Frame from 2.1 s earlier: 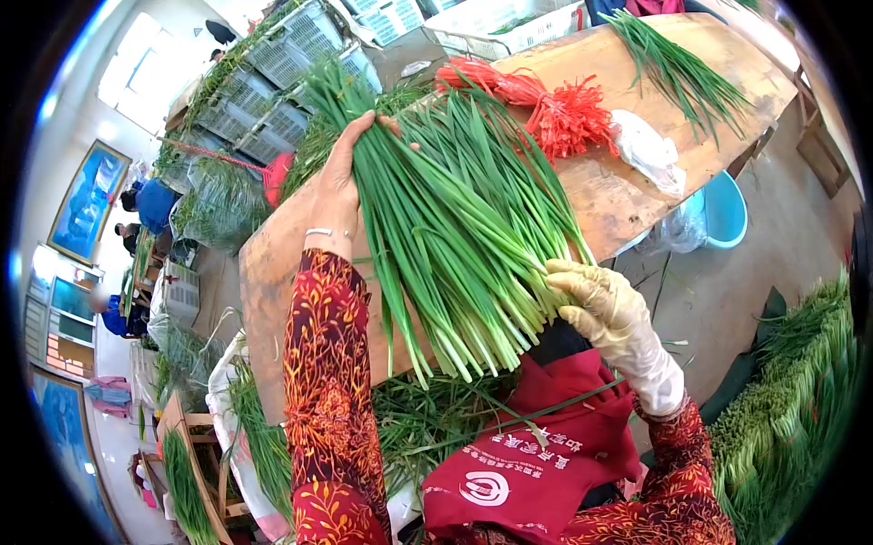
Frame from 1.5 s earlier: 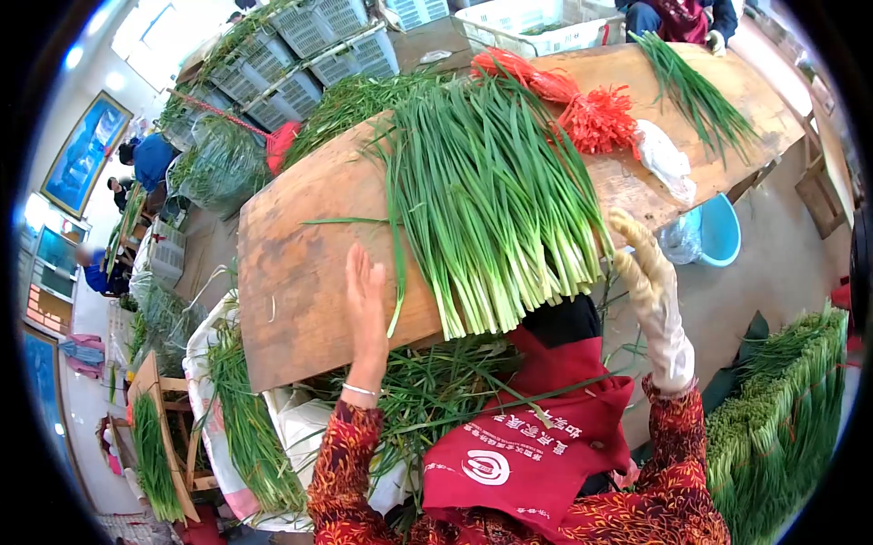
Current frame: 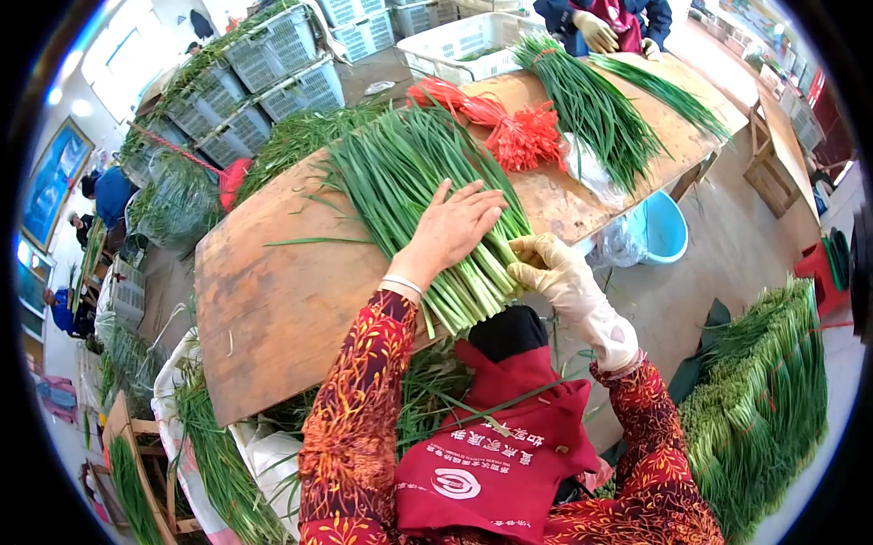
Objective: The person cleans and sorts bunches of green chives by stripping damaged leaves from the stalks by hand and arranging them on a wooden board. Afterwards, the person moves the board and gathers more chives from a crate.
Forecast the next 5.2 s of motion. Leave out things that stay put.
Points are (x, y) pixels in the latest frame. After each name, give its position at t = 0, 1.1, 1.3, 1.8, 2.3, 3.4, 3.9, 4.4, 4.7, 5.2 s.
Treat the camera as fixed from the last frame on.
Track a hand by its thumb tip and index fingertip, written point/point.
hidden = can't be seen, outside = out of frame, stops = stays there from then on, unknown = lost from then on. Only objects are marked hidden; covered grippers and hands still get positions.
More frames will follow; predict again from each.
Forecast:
left hand: (496, 214)/(502, 205) (490, 214)/(498, 189) (500, 245)/(511, 212) (484, 253)/(500, 220) (513, 231)/(524, 218) (470, 247)/(488, 218) (469, 245)/(485, 219) (467, 246)/(484, 219) stops
right hand: (510, 270)/(512, 248) (599, 315)/(594, 298) (561, 250)/(557, 231) (560, 236)/(555, 224) (542, 281)/(543, 272) (495, 302)/(500, 280) (488, 352)/(501, 339) (482, 290)/(486, 284) (540, 404)/(558, 389) (481, 310)/(477, 294)

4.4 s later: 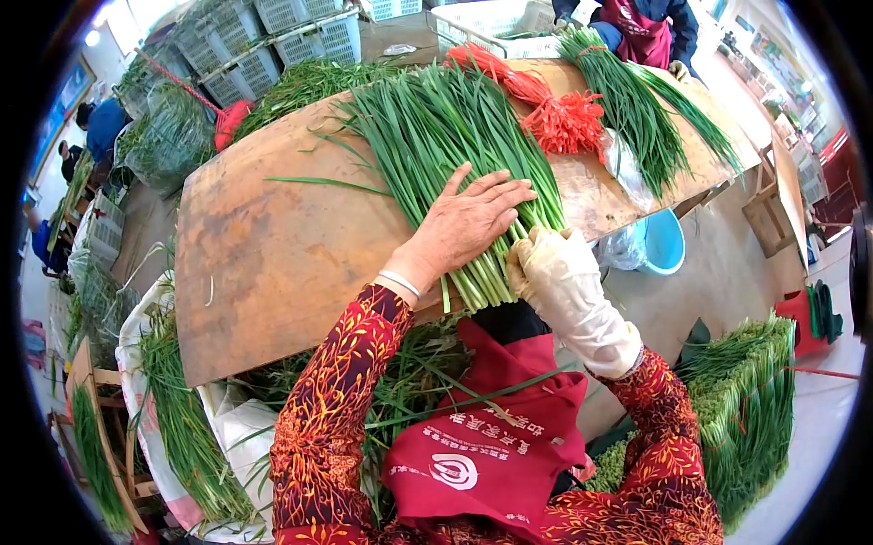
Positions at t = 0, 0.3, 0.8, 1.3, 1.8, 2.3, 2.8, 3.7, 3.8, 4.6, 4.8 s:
left hand: (510, 216)/(531, 192) (510, 215)/(529, 191) (510, 217)/(529, 185) (508, 216)/(528, 187) (452, 227)/(450, 174) (438, 329)/(430, 285) (498, 241)/(477, 184) (491, 250)/(463, 184) (490, 250)/(461, 185) unknown
right hand: (515, 265)/(520, 259) (558, 392)/(574, 378) (519, 285)/(517, 268) (521, 332)/(522, 321) (533, 395)/(531, 384) (532, 361)/(529, 352) (526, 260)/(524, 235) (488, 211)/(503, 204) (485, 210)/(501, 204) (491, 212)/(505, 206) (484, 215)/(504, 207)

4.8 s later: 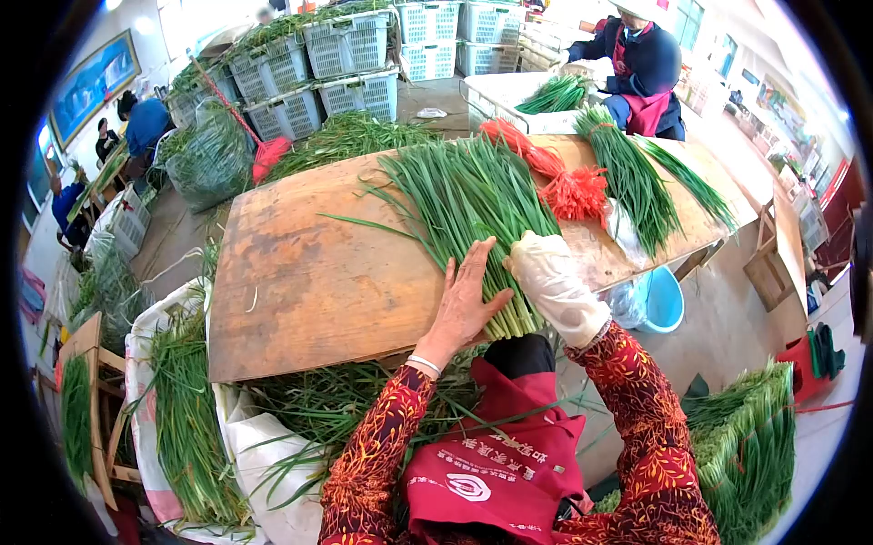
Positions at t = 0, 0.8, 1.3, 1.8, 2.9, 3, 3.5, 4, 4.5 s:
right hand: (506, 266)/(521, 260) (507, 270)/(524, 258) (507, 272)/(522, 256) (522, 273)/(516, 265) (517, 281)/(523, 270) (512, 278)/(520, 266) (504, 270)/(522, 257) (505, 269)/(517, 259) (497, 262)/(517, 255)

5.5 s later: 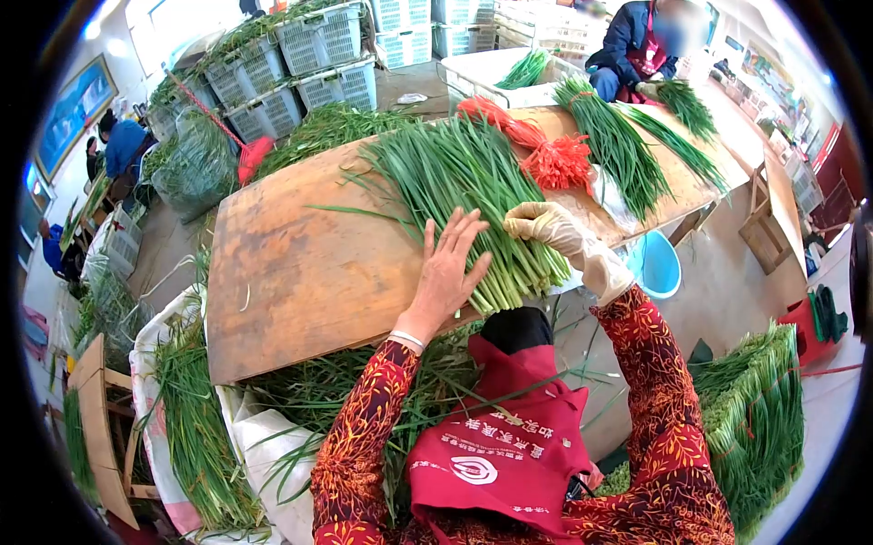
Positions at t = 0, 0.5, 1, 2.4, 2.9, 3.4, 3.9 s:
small handful of untrimmed chives: hidden hidden hidden hidden (224, 425) (238, 454) (169, 449)
left hand: (485, 257)/(485, 228) (505, 245)/(514, 216) (505, 245)/(511, 212) (225, 508)/(204, 502) (259, 451)/(233, 442) (265, 487)/(244, 471) (187, 475)/(181, 462)
right hand: (507, 224)/(504, 224) (524, 274)/(520, 270) (607, 367)/(605, 368) (340, 354)/(335, 347) (325, 338)/(325, 337) (332, 334)/(330, 334) (333, 331)/(332, 331)

